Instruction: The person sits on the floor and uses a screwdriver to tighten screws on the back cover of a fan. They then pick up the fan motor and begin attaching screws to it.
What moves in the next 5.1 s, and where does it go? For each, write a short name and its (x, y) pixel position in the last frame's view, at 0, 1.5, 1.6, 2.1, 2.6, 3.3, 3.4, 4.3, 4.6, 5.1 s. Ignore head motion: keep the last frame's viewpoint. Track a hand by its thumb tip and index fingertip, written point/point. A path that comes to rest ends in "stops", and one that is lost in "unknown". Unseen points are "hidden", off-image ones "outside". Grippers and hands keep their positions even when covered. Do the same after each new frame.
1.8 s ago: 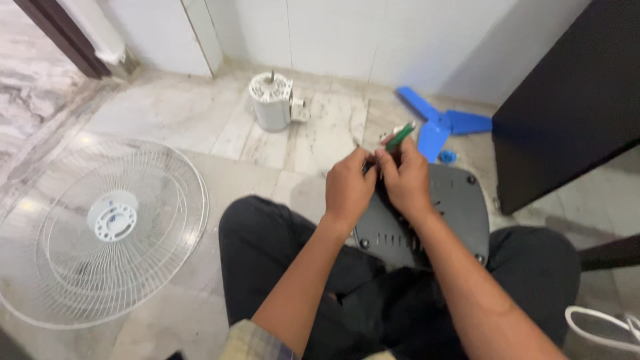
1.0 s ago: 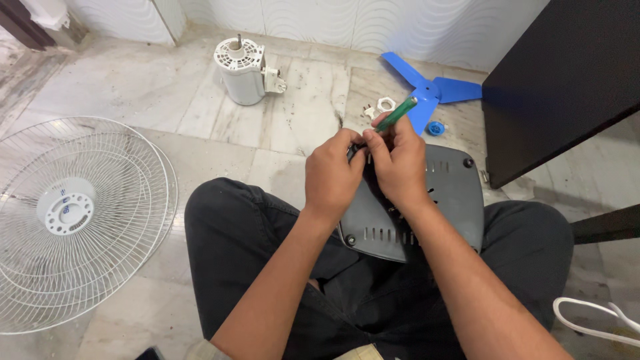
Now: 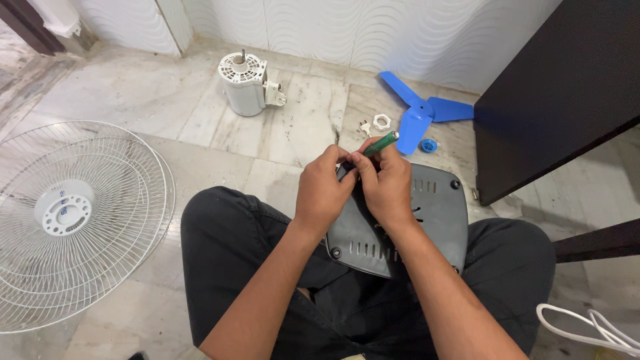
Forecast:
green-handled screwdriver: (376, 147) (359, 149) (368, 142) (366, 141) (385, 140) (399, 142) (399, 144) (393, 134) (387, 139) (398, 142)
left hand: (359, 166)/(347, 158) (343, 153)/(337, 155) (348, 153)/(341, 155) (347, 152)/(345, 156) (361, 147)/(356, 149) (370, 154)/(364, 158) (370, 154)/(365, 157) (374, 150)/(371, 153) (377, 151)/(369, 154) (382, 162)/(373, 153)
right hand: (356, 153)/(362, 150) (344, 151)/(353, 154) (348, 148)/(353, 148) (369, 141)/(380, 110) (381, 136)/(380, 128) (393, 139)/(393, 136) (393, 141)/(394, 137) (386, 140)/(405, 112) (387, 145)/(392, 120) (389, 145)/(400, 125)

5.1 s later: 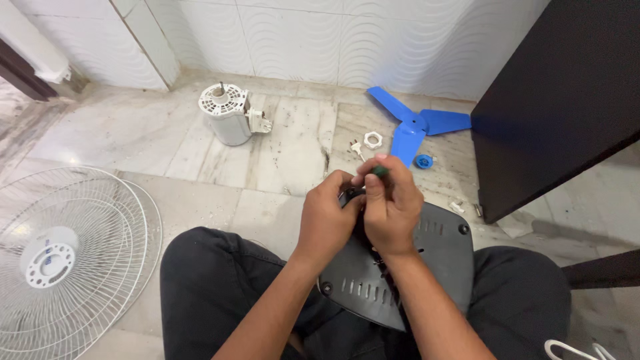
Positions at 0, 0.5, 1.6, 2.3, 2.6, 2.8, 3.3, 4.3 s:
right hand: (368, 176)/(377, 155) (380, 182)/(383, 157) (375, 182)/(382, 161) (373, 182)/(378, 158) (370, 180)/(375, 162) (369, 180)/(374, 162) (372, 183)/(380, 158) (362, 184)/(376, 165)

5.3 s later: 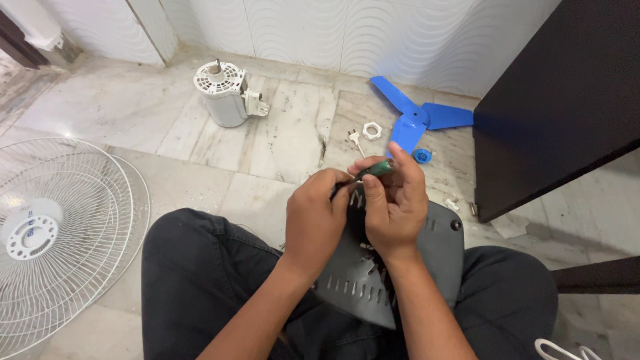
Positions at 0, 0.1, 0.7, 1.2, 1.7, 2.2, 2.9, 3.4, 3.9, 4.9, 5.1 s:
left hand: (348, 188)/(346, 180) (348, 193)/(341, 183) (353, 189)/(344, 185) (358, 180)/(352, 173) (359, 182)/(352, 174) (359, 180)/(351, 174) (351, 176)/(352, 177) (354, 175)/(353, 177) stops
right hand: (369, 178)/(391, 149) (368, 178)/(389, 151) (365, 181)/(382, 157) (370, 170)/(388, 142) (364, 173)/(378, 147) (358, 173)/(378, 150) (369, 174)/(387, 146) (374, 175)/(396, 144) stops

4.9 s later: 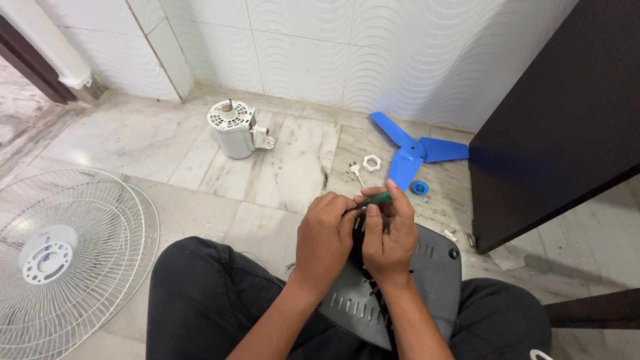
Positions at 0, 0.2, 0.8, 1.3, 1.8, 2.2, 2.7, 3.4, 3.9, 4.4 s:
green-handled screwdriver: (374, 201) (374, 200) (374, 201) (374, 208) (354, 217) (356, 222) (332, 243) (336, 247) (337, 249) (346, 252)
fan base with black vented cover: (388, 280) (388, 280) (388, 282) (388, 285) (385, 284) (383, 286) (376, 303) (377, 305) (377, 303) (373, 296)
left hand: (356, 208)/(355, 209) (356, 208)/(355, 208) (355, 215)/(356, 206) (362, 221)/(357, 219) (353, 221)/(349, 224) (348, 226)/(335, 232) (320, 257)/(321, 245) (308, 255)/(324, 257) (307, 251)/(321, 253) (302, 245)/(313, 243)
right hand: (372, 207)/(389, 181) (372, 207)/(389, 182) (370, 207)/(393, 180) (370, 214)/(393, 190) (349, 218)/(363, 208) (340, 223)/(369, 207) (318, 247)/(343, 220) (321, 250)/(345, 224) (322, 251)/(346, 226) (333, 252)/(357, 230)

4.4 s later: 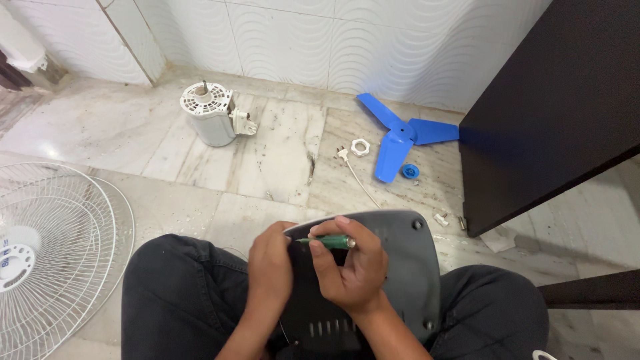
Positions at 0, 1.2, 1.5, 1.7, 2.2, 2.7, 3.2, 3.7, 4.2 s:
green-handled screwdriver: (330, 241) (372, 202) (374, 204) (389, 208) (388, 206) (440, 157) (422, 62) (300, 30) (141, 62)
fan base with black vented cover: (360, 283) (282, 156) (283, 163) (282, 168) (283, 169) (300, 141) (270, 70) (163, 22) (43, 73)
white power cord with plug: (359, 179) (359, 179) (359, 179) (359, 179) (329, 221) (342, 131) (346, 32) (199, 127) (20, 105)
left hand: (283, 233)/(295, 230) (199, 167)/(215, 160) (205, 181)/(222, 168) (204, 188)/(220, 173) (202, 188)/(216, 172) (206, 163)/(225, 144) (152, 101)/(176, 80) (10, 72)/(44, 50) outside
right hand: (316, 240)/(342, 217) (359, 190)/(354, 186) (353, 203)/(357, 192) (371, 215)/(391, 207) (376, 213)/(374, 208) (421, 143)/(411, 133) (376, 49)/(379, 46) (248, 20)/(285, 62) (106, 45)/(126, 77)

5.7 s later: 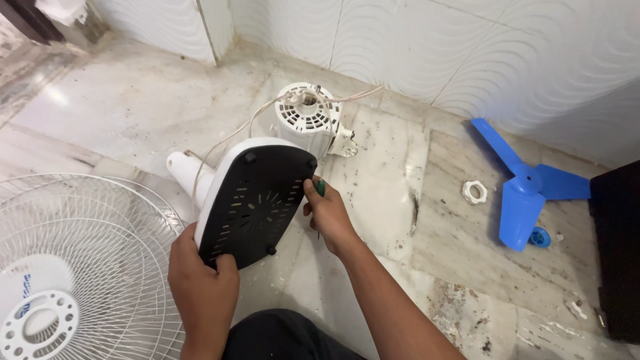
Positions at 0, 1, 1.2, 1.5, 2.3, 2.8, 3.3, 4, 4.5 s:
green-handled screwdriver: (320, 191) (321, 199) (329, 190) (364, 150) (383, 110) (335, 128) (285, 231) (428, 101) (352, 108)
fan base with black vented cover: (250, 202) (257, 220) (259, 222) (266, 214) stops
white power cord with plug: (325, 104) (309, 117) (313, 135) (318, 139) (358, 96) (284, 129) (257, 221) (272, 258) (272, 258)
left hand: (221, 253)/(200, 224) (206, 243)/(200, 215) (213, 240)/(204, 211) (267, 165)/(256, 137) (301, 105)/(301, 92) (235, 165)/(228, 119) (219, 249)/(202, 214) (287, 126)/(289, 94) (299, 146)/(285, 71)
right hand: (305, 180)/(298, 181) (307, 202)/(304, 183) (317, 194)/(318, 178) (351, 155)/(356, 131) (365, 109)/(371, 95) (311, 127)/(308, 118) (267, 230)/(266, 204) (390, 113)/(394, 90) (326, 139)/(345, 84)

